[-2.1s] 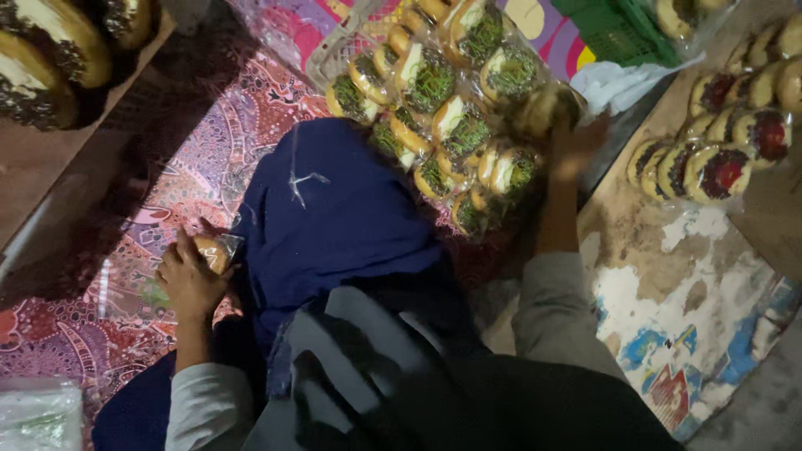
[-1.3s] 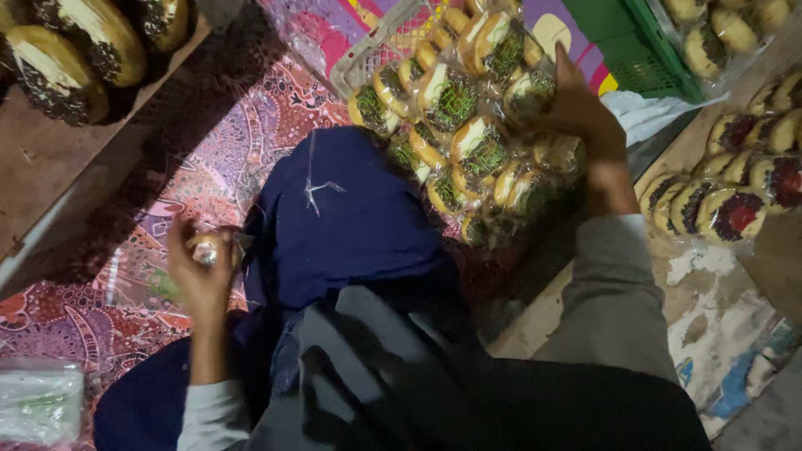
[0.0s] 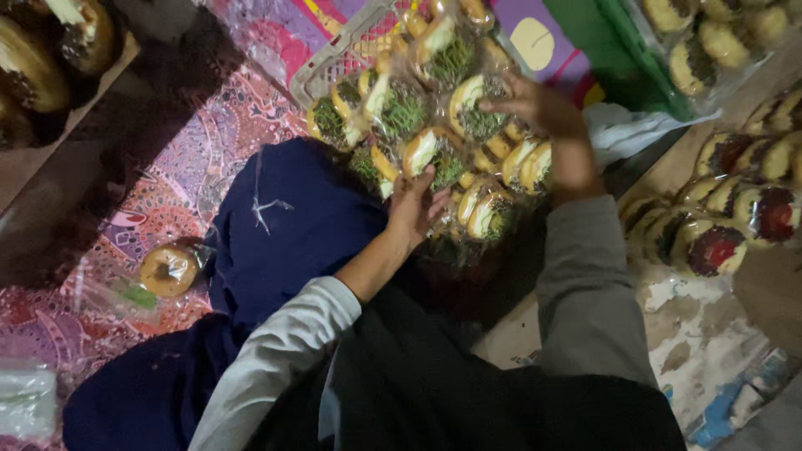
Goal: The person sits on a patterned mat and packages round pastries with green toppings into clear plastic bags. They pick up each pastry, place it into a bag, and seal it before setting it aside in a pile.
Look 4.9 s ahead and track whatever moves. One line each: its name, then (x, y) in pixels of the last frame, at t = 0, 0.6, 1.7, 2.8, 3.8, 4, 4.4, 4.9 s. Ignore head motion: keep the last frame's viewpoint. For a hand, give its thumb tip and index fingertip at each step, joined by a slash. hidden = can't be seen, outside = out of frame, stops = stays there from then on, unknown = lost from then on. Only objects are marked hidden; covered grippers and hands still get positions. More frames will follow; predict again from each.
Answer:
bagged sprinkle donuts: (531, 167) (539, 162) (528, 122) stops
bagged sprinkle donut: (168, 269) (168, 269) (168, 269) (168, 286) (532, 196) (530, 197) (504, 212) (461, 237)
bagged sprinkle donut: (487, 212) (487, 212) (480, 211) (488, 170) stops
left hand: (429, 167)/(421, 167) (429, 164)/(415, 164) (458, 216)/(455, 209) (170, 284)/(192, 284) (277, 257)/(279, 244) (187, 270)/(179, 254) (120, 278)/(103, 277) (106, 280)/(90, 279)
right hand: (501, 99)/(476, 98) (555, 175)/(557, 141) (486, 208)/(494, 194) (170, 302)/(149, 288) (556, 195)/(553, 188) (539, 198)/(566, 193) (510, 195)/(517, 193) (244, 287)/(233, 277)

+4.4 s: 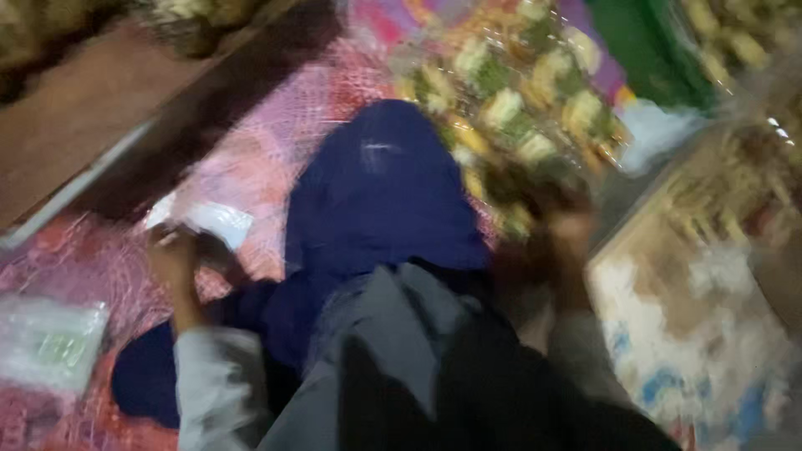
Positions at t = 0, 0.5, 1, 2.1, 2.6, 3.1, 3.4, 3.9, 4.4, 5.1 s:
bagged sprinkle donut: (551, 199) (520, 207) (520, 207) (520, 207) (520, 207) (520, 207) (520, 207) (520, 207) (520, 207) hidden
chocolate sprinkle and cream donut: hidden (161, 25) (161, 25) outside (101, 139) (130, 174) (129, 182) (83, 145) (87, 281) (127, 398)
clear plastic bag with green logo: (207, 223) (176, 231) (131, 245) (86, 118) (30, 140) (61, 176) (62, 192) (50, 153) (59, 293) (99, 415)
left hand: (183, 221)/(166, 219) (166, 223)/(153, 219) (137, 232)/(93, 231) (49, 132)/(55, 109) (46, 163)/(44, 122) (61, 187)/(61, 165) (77, 182)/(74, 168) (149, 185)/(72, 206) (168, 293)/(128, 280) (120, 387)/(119, 375)
right hand: (552, 190)/(557, 190) (307, 236)/(297, 228) (167, 213)/(168, 211) (204, 36)/outside (139, 171)/(90, 100) (164, 205)/(141, 130) (153, 205)/(110, 148) (139, 165)/(102, 110) (152, 268)/(110, 238) (108, 393)/(89, 396)

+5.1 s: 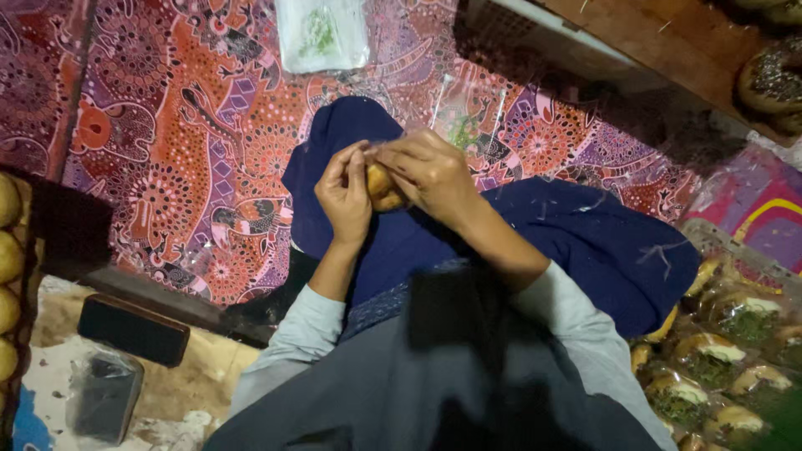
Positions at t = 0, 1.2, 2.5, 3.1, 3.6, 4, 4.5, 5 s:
chocolate sprinkle and cream donut: (383, 183) (395, 199) (521, 153) hidden hidden hidden hidden (536, 149)
clear plastic bag with green logo: (383, 179) (395, 195) (521, 153) hidden hidden hidden hidden (536, 149)
clear plastic bag with green logo: (466, 115) (466, 115) (470, 137) (482, 109) (471, 109) (505, 97) (505, 48) (458, 12)
left hand: (359, 154)/(365, 144) (368, 165)/(376, 164) (458, 108)/(462, 104) (466, 109)/(472, 101) (474, 98)/(476, 80) (478, 71)/(478, 59) (479, 15)/outside outside
right hand: (386, 165)/(380, 152) (419, 177)/(404, 154) (526, 121)/(545, 105) (508, 89)/(532, 68) (485, 110)/(482, 100) (542, 99)/(534, 82) (491, 83)/(486, 65) outside

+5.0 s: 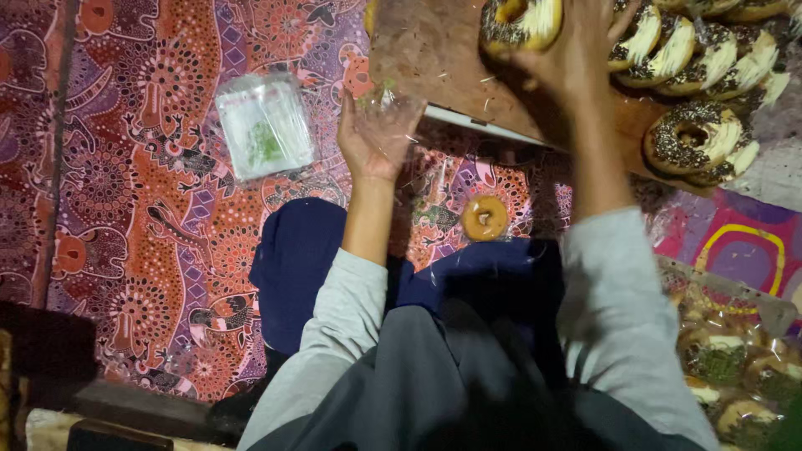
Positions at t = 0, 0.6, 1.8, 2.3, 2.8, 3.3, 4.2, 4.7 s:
chocolate sprinkle and cream donut: (520, 21) (438, 152) (332, 299) (338, 294) (348, 294) (313, 269) (502, 236) (551, 283)
clear plastic bag with green logo: (390, 119) (430, 153) (319, 323) (315, 327) (335, 313) (299, 305) (516, 254) (574, 299)
left hand: (343, 93)/(381, 80) (379, 134)/(417, 102) (298, 275)/(306, 265) (313, 280)/(317, 273) (277, 273)/(296, 251) (284, 305)/(295, 310) (498, 268)/(495, 231) (477, 234)/(490, 187)
right hand: (505, 60)/outside (433, 190)/(472, 127) (337, 303)/(340, 294) (337, 258)/(323, 234) (359, 266)/(347, 248) (355, 254)/(369, 263) (556, 242)/(530, 224) (593, 273)/(574, 253)

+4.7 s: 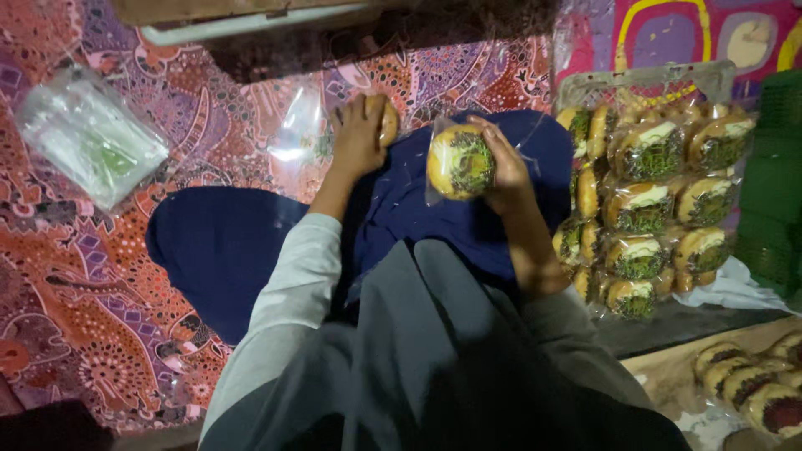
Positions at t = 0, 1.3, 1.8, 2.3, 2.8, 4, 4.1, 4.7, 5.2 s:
chocolate sprinkle and cream donut: (380, 123) (446, 139) (603, 198) (703, 278) (691, 276) hidden hidden hidden hidden
chocolate sprinkle and cream donut: (460, 162) (516, 141) (546, 163) hidden hidden hidden hidden hidden hidden
clear plastic bag with green logo: (380, 123) (446, 139) (603, 198) (703, 278) (691, 276) hidden hidden hidden hidden
clear plastic bag with green logo: (460, 162) (516, 141) (546, 163) hidden hidden hidden hidden hidden hidden
clear plastic bag with green logo: (298, 128) (411, 199) (453, 182) (416, 164) (419, 155) (216, 180) (173, 181) (80, 168) (80, 168)
pack of plastic bags: (93, 138) (93, 138) (93, 138) (93, 138) (93, 138) (93, 138) (93, 138) (86, 98) (96, 94)
left hand: (387, 148)/(376, 93) (413, 141)/(417, 118) (514, 195)/(505, 117) (423, 183)/(423, 163) (409, 176)/(413, 173) (215, 164)/(216, 154) (163, 179)/(166, 170) (113, 104)/(117, 126) (118, 107)/(121, 107)
right hand: (493, 131)/(470, 120) (536, 134)/(538, 114) (572, 181)/(558, 155) (720, 297)/(700, 276) (699, 283)/(661, 288) (261, 153)/(255, 149) (208, 119)/(200, 111) (167, 102)/(161, 90) (165, 92)/(167, 72)

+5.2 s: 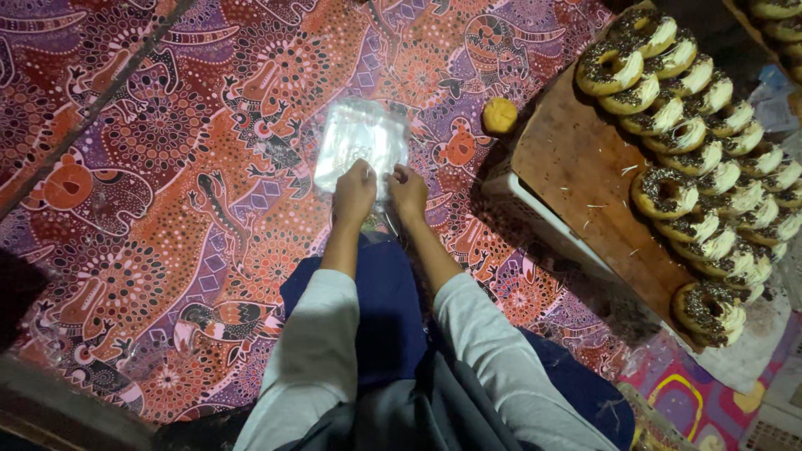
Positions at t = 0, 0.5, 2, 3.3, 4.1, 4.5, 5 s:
pack of plastic bags: (362, 148) (363, 148) (360, 137) (370, 189) stops
thin stack of plastic bags: hidden hidden (396, 157) (590, 373) (543, 319) (659, 380) (659, 380)
clear plastic bag with green logo: hidden hidden hidden hidden hidden (496, 293) (582, 308)
left hand: (371, 171)/(368, 169) (380, 169)/(372, 172) (341, 164)/(341, 167) (462, 235)/(460, 248) (463, 264)/(464, 259) (513, 300)/(517, 276) (559, 328)/(578, 326)
right hand: (388, 178)/(398, 169) (386, 170)/(398, 162) (420, 156)/(422, 151) (522, 324)/(519, 307) (474, 297)/(476, 288) (501, 283)/(498, 275) (555, 314)/(578, 290)

